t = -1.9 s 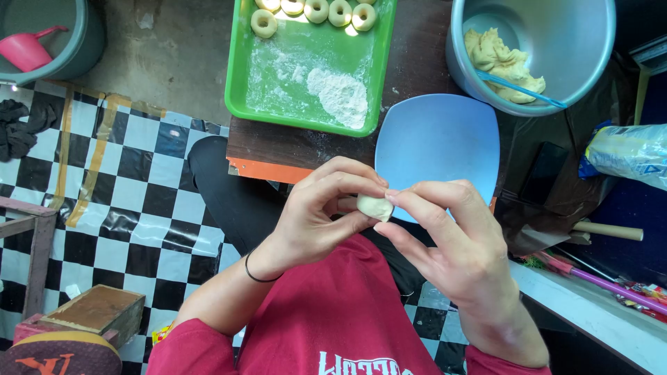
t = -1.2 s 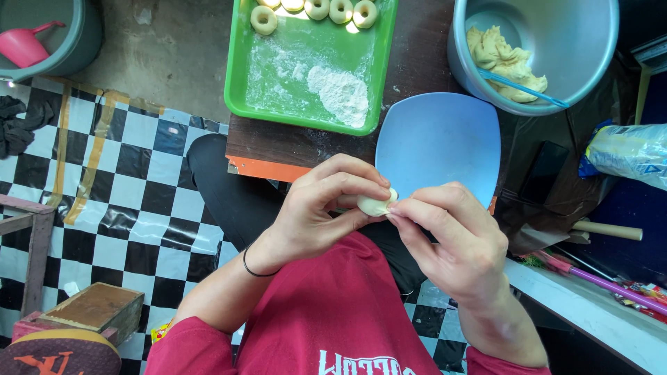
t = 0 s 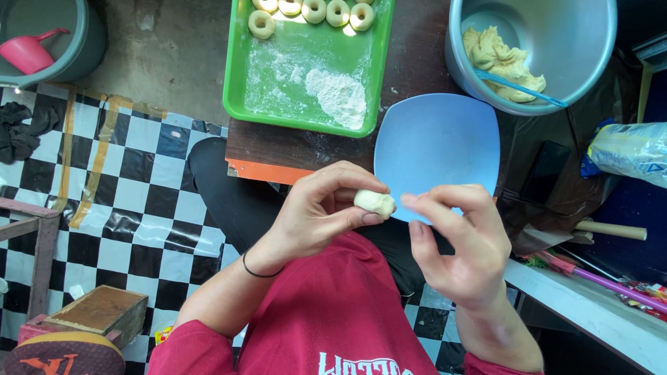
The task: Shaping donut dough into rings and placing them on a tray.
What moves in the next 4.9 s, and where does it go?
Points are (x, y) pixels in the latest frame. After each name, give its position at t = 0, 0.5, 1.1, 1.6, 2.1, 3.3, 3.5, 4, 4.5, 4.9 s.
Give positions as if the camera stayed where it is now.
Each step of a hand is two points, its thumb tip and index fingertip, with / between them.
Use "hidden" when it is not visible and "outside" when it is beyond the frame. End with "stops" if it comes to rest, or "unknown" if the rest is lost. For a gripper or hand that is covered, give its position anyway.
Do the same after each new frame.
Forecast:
small piece of donut dough: (374, 203) (384, 192) (373, 183) (380, 180) (352, 183) hidden hidden hidden hidden hidden
left hand: (374, 220)/(380, 190) (381, 206)/(384, 178) (381, 189)/(377, 181) (379, 190)/(379, 178) (326, 130)/(385, 130) (334, 171)/(396, 121) (333, 140)/(380, 110) (343, 137)/(401, 120) (334, 138)/(394, 125) (338, 177)/(406, 137)
right hand: (413, 218)/(409, 200) (395, 193)/(398, 178) (380, 195)/(387, 165) (390, 186)/(387, 170) (376, 200)/(392, 151) (329, 217)/(348, 111) (323, 231)/(335, 142) (330, 244)/(343, 160) (313, 260)/(318, 184) (328, 238)/(346, 148)

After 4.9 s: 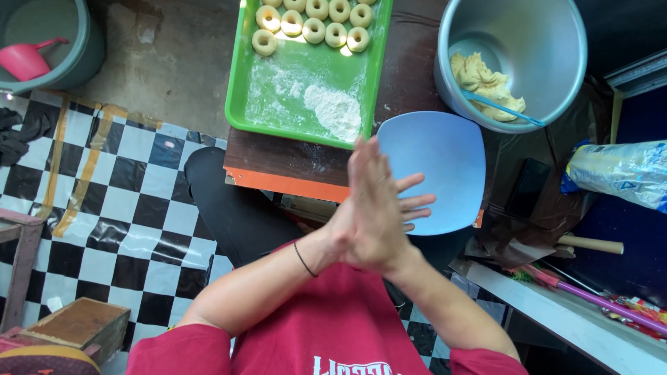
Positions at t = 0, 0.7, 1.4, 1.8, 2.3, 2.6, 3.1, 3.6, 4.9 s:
small piece of donut dough: hidden hidden hidden hidden hidden hidden (379, 182) (370, 184) (354, 177)
left hand: (340, 185)/(401, 150) (343, 150)/(400, 142) (380, 195)/(416, 154) (354, 151)/(394, 131) (380, 192)/(413, 155) (365, 177)/(398, 145) (372, 165)/(392, 145) (382, 194)/(381, 170) (362, 186)/(356, 157)
right hand: (330, 242)/(348, 158) (328, 250)/(341, 179) (370, 209)/(396, 136) (322, 228)/(335, 157) (350, 212)/(376, 133) (346, 200)/(375, 126) (368, 195)/(384, 164) (369, 188)/(376, 168) (355, 190)/(359, 170)

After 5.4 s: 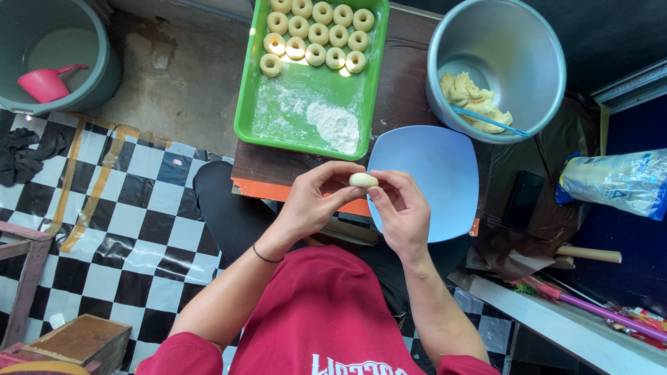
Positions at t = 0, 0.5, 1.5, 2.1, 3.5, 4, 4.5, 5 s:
small piece of donut dough: (363, 180) (372, 188) (375, 195) (378, 199) (367, 186) (365, 188) (367, 188) (360, 190)
left hand: (363, 192)/(362, 169) (364, 190)/(367, 174) (364, 190)/(365, 201) (368, 201)/(356, 211) (368, 191)/(365, 188) (369, 199)/(362, 189) (366, 198)/(363, 191) (364, 194)/(363, 198)
right hand: (370, 188)/(373, 172) (376, 194)/(377, 173) (375, 203)/(379, 189) (384, 205)/(383, 183) (373, 191)/(370, 172) (371, 191)/(372, 178) (375, 189)/(372, 182) (370, 193)/(368, 180)

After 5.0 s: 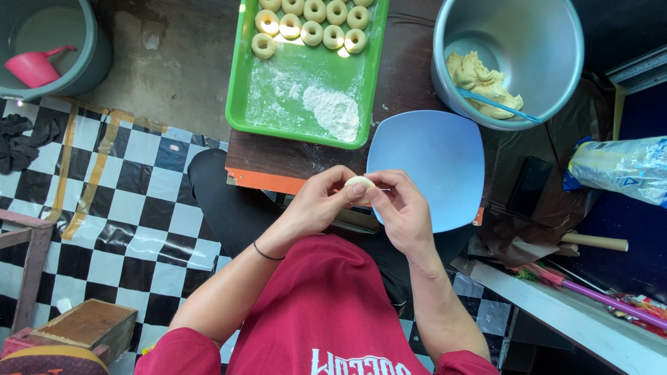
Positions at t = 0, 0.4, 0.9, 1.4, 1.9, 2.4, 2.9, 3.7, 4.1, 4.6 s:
small piece of donut dough: (360, 184) (364, 184) (363, 183) (363, 180) (316, 147) (303, 132) (320, 144) (346, 166) stops
left hand: (363, 188)/(362, 192) (365, 192)/(365, 183) (362, 193)/(362, 197) (360, 188)/(359, 187) (313, 145)/(318, 146) (289, 137)/(301, 133) (306, 147)/(320, 145) (339, 168)/(339, 160) (347, 181)/(347, 172) (337, 161)/(353, 169)
right hand: (369, 188)/(367, 174) (373, 188)/(375, 173) (369, 189)/(368, 178) (363, 192)/(366, 170) (347, 128)/(349, 119) (327, 112)/(330, 110) (352, 163)/(327, 149) (345, 173)/(349, 173) (354, 175)/(354, 159) (356, 174)/(353, 154)

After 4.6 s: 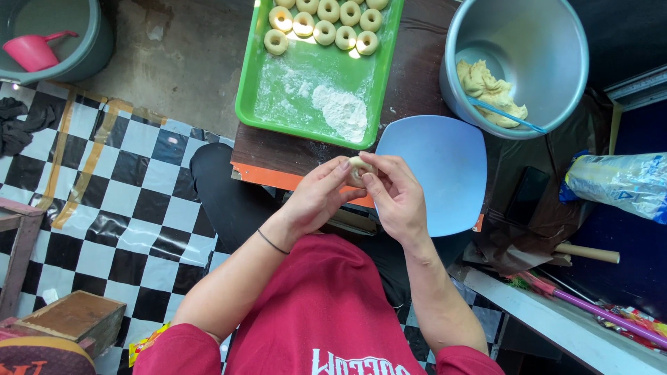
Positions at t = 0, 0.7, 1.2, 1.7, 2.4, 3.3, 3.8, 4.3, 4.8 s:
small piece of donut dough: (360, 170) (370, 175) (366, 176) (364, 176) (365, 181) (364, 180) (363, 185) (375, 170) (353, 166)
left hand: (347, 161)/(362, 170) (356, 173)/(373, 177) (354, 164)/(371, 172) (353, 166)/(375, 168) (351, 167)/(367, 183) (353, 163)/(374, 169) (350, 164)/(372, 183) (344, 153)/(370, 161) (343, 146)/(372, 143)
right hand: (365, 175)/(364, 155) (376, 175)/(375, 157) (374, 181)/(371, 160) (373, 181)/(369, 161) (377, 177)/(375, 159) (374, 180)/(371, 163) (374, 181)/(369, 167) (379, 173)/(387, 151) (349, 189)/(353, 165)

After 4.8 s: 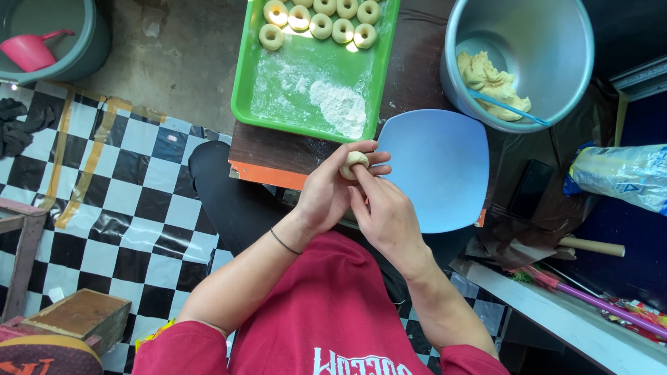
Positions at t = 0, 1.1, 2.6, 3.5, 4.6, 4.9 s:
small piece of donut dough: (354, 165) (436, 182) (411, 190) (406, 180) (407, 195) (403, 198)
left hand: (344, 145)/(374, 141) (369, 181)/(369, 173) (396, 160)/(434, 174) (393, 178)/(410, 157) (399, 193)/(410, 177) (396, 197)/(401, 175)
right hand: (351, 188)/(354, 164) (441, 194)/(443, 186) (419, 199)/(416, 191) (399, 189)/(403, 186) (422, 187)/(421, 183) (409, 193)/(409, 181)

